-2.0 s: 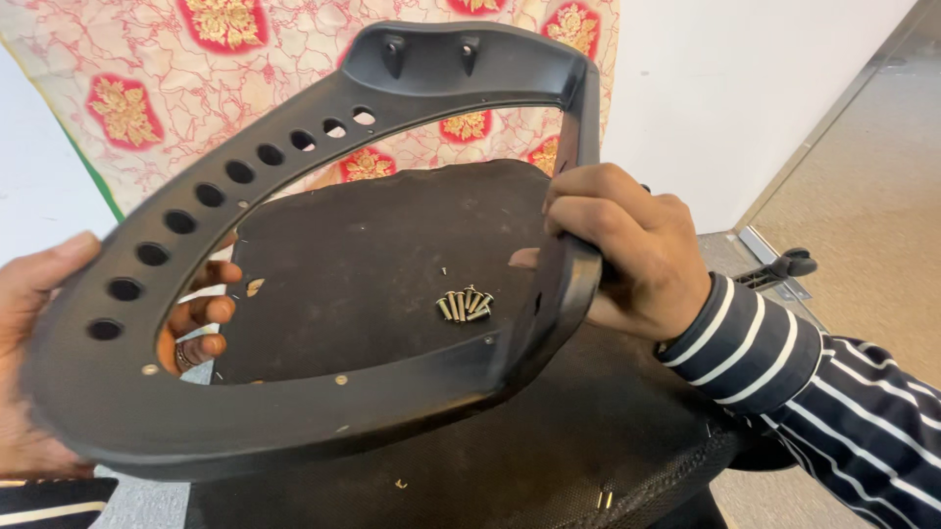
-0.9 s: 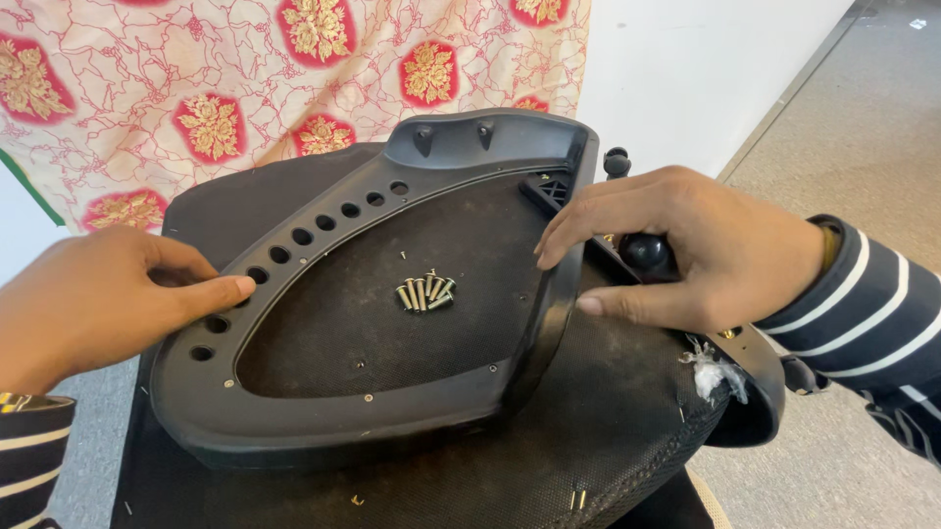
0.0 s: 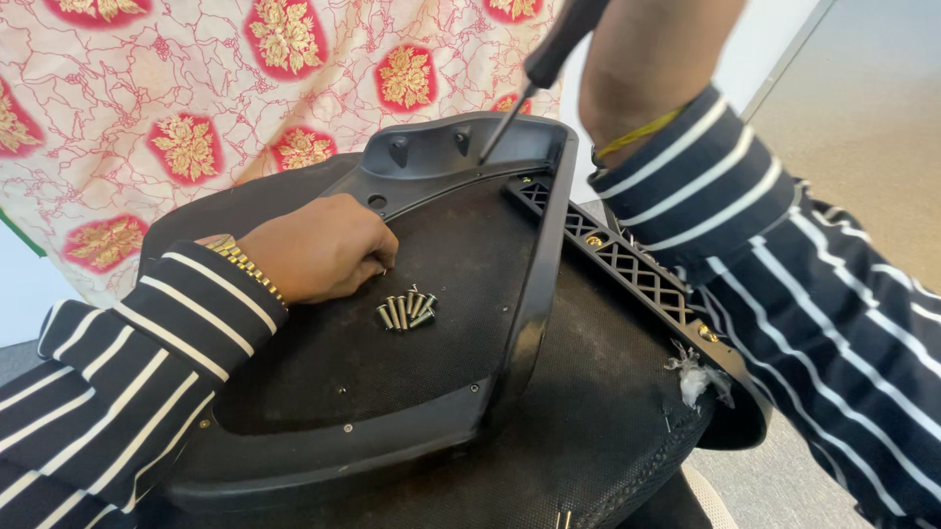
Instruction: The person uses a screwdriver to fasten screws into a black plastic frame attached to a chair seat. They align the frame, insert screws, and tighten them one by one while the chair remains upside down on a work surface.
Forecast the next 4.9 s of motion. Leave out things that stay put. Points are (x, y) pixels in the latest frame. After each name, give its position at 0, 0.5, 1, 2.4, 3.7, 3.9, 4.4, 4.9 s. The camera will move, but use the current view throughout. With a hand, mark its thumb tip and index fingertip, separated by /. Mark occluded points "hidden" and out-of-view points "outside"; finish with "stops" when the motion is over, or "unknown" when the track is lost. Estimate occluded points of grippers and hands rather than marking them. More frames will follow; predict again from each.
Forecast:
black-handled screwdriver: (576, 109) (461, 129) (469, 130) (476, 138) (409, 93) (408, 96) (403, 105) (409, 104)
small silver screw: (384, 270) (380, 238) (382, 202) hidden (368, 207) (371, 208) stops
left hand: (373, 269)/(386, 263) (367, 237)/(371, 230) (364, 197)/(367, 195) (381, 201)/(376, 202) (368, 222)/(353, 169) stops

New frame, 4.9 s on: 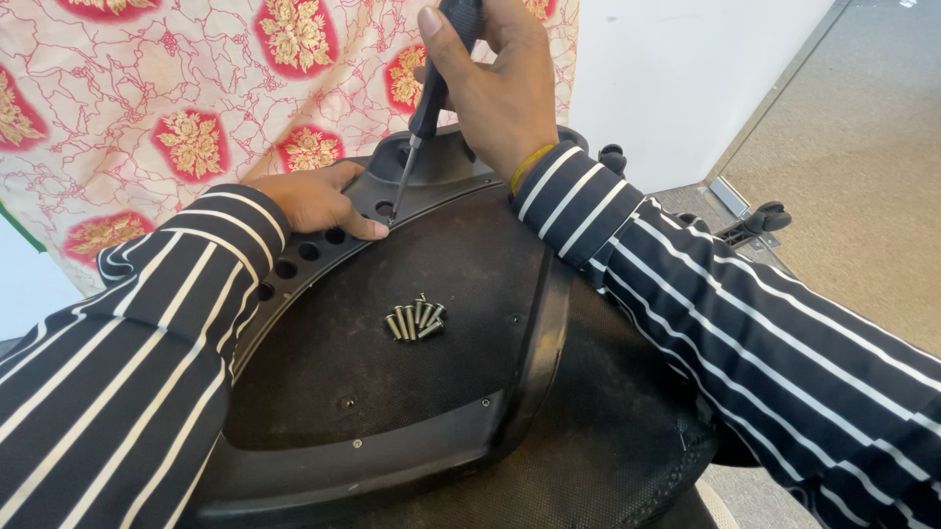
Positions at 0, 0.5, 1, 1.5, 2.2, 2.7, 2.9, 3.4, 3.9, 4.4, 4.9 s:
black-handled screwdriver: (426, 112) (438, 113) (423, 115) (421, 117) (417, 113) (411, 109) (393, 105) (389, 103) (401, 114) (393, 113) (422, 47)
right hand: (437, 26)/(436, 11) (451, 21)/(441, 9) (442, 26)/(424, 13) (432, 41)/(429, 16) (398, 47)/outside (397, 33)/(391, 3) (378, 38)/(389, 7) (367, 32)/(408, 26) (367, 47)/(382, 30) (376, 76)/(366, 12) (451, 3)/(472, 6)

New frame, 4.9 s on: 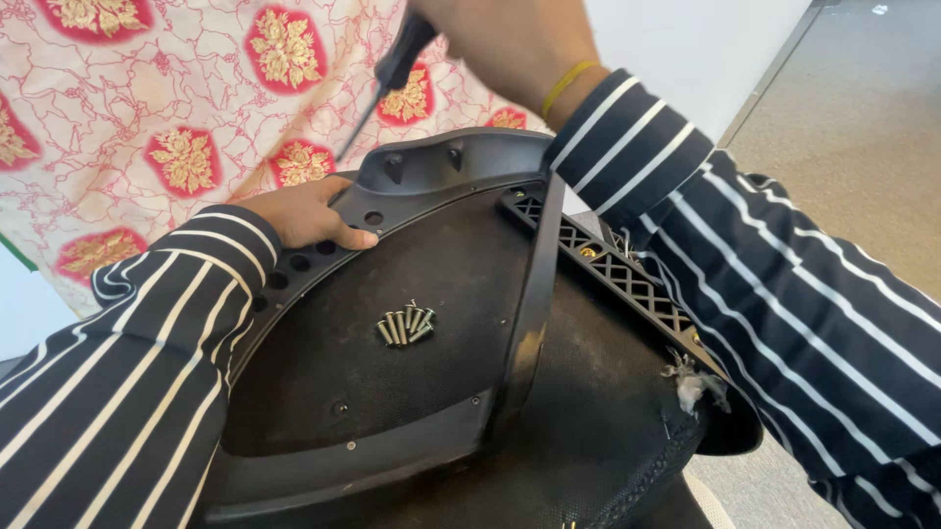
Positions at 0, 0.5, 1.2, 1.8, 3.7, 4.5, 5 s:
black-handled screwdriver: (396, 66) (515, 106) (620, 154) (468, 141) (428, 55) (351, 146) (343, 158)
small silver screw: (412, 303) (412, 303) (419, 304) (433, 152) hidden (478, 154) (472, 192)
left hand: (367, 244)/(355, 197) (395, 224)/(385, 195) (420, 301)/(413, 300) (433, 156)/(444, 165) (440, 86)/(417, 79) (366, 164)/(318, 170) (359, 193)/(310, 196)
right hand: (421, 23)/(441, 25) outside/(502, 44) (498, 107)/(526, 115) (447, 156)/(451, 141) (576, 24)/(570, 20) (480, 145)/(479, 153) (474, 179)/(472, 183)

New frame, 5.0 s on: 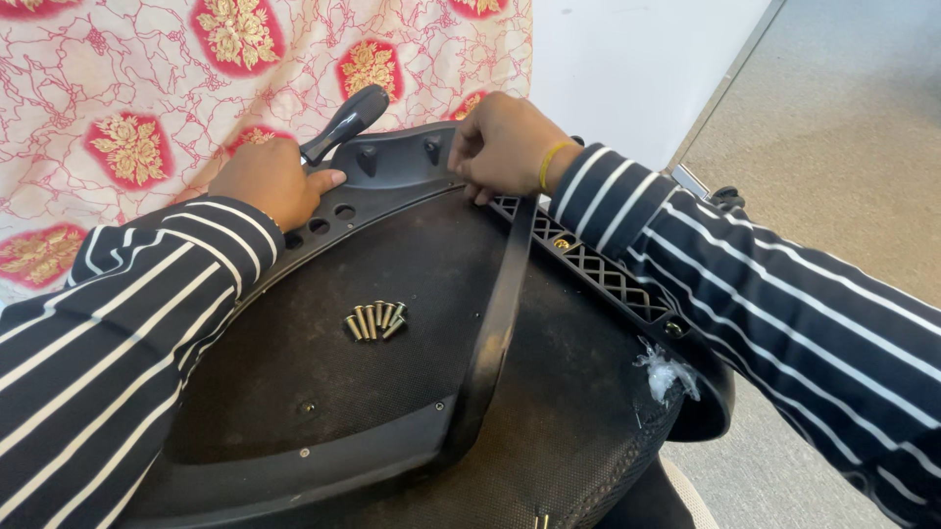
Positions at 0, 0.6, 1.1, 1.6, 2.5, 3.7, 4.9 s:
black-handled screwdriver: (324, 143) (325, 145) (327, 147) (327, 147) (326, 147) (379, 140) (500, 75)
left hand: (340, 180)/(289, 182) (343, 178)/(293, 180) (345, 182)/(295, 182) (343, 183)/(294, 181) (343, 181)/(294, 181) (380, 157)/(342, 156) (440, 225)/(443, 183)
right hand: (458, 164)/(456, 169) (453, 178)/(454, 179) (459, 182)/(458, 185) (464, 180)/(460, 183) (465, 185)/(458, 178) (427, 110)/(414, 54) (520, 32)/(506, 21)

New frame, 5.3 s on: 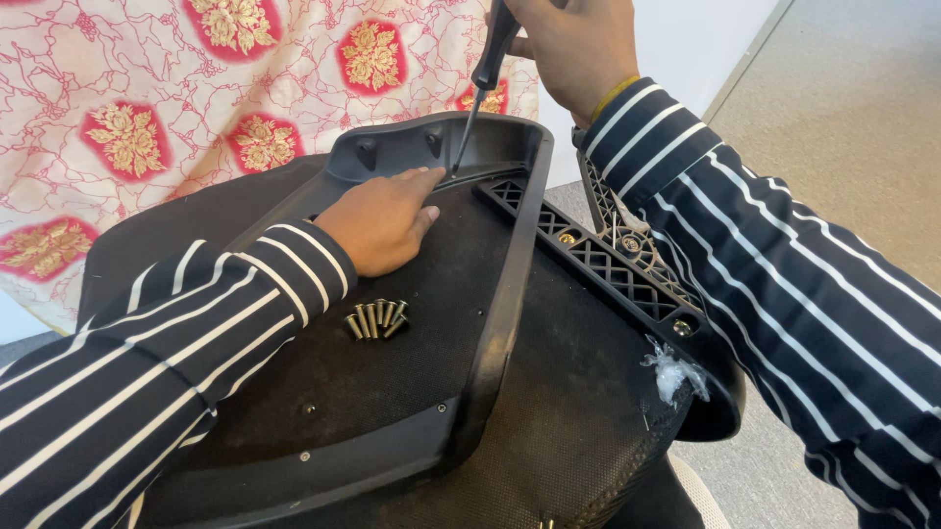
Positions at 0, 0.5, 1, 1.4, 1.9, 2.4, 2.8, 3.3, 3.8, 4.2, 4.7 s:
black-handled screwdriver: (490, 65) (489, 68) (483, 67) (482, 69) (466, 67) (473, 73) (483, 72) (463, 68) (453, 66) stops
right hand: outside outside outside outside outside outside (456, 9)/outside (441, 7)/(475, 3) (428, 6)/outside (429, 17)/outside (434, 5)/outside

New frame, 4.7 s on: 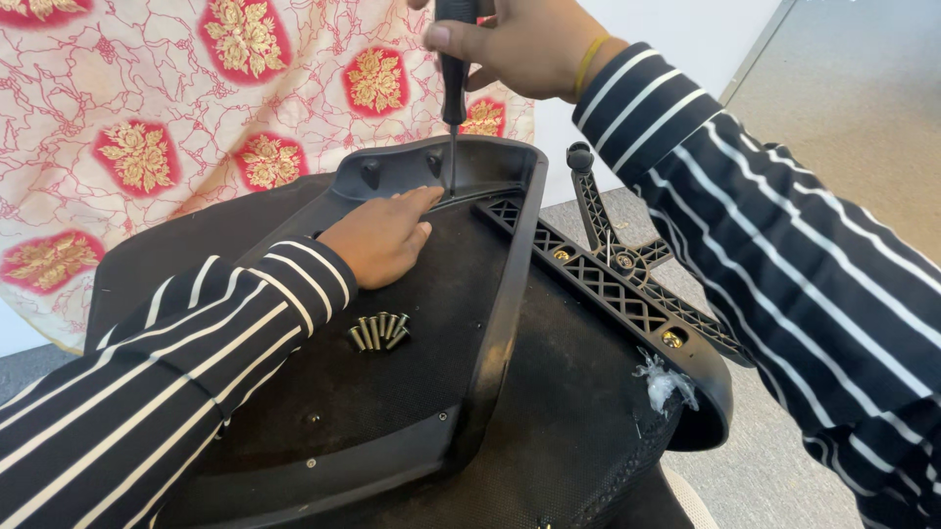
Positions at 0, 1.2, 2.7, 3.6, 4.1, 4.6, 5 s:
black plastic armrest frame: (316, 219) (316, 219) (316, 219) (316, 219) (316, 219) (275, 303) (261, 333)
black-handled screwdriver: (454, 96) (458, 90) (472, 92) (489, 15) (498, 82) (654, 26) (541, 280)
left hand: (426, 229)/(435, 191) (426, 234)/(435, 189) (417, 234)/(428, 190) (375, 153)/(397, 146) (174, 45)/(231, 63) (185, 358)/(199, 301) (161, 382)/(185, 317)
right hand: (439, 37)/(439, 18) (427, 25)/(456, 20) (468, 52)/(465, 14) outside (565, 32)/(578, 18) (573, 190)/(518, 123) (516, 331)/(492, 291)

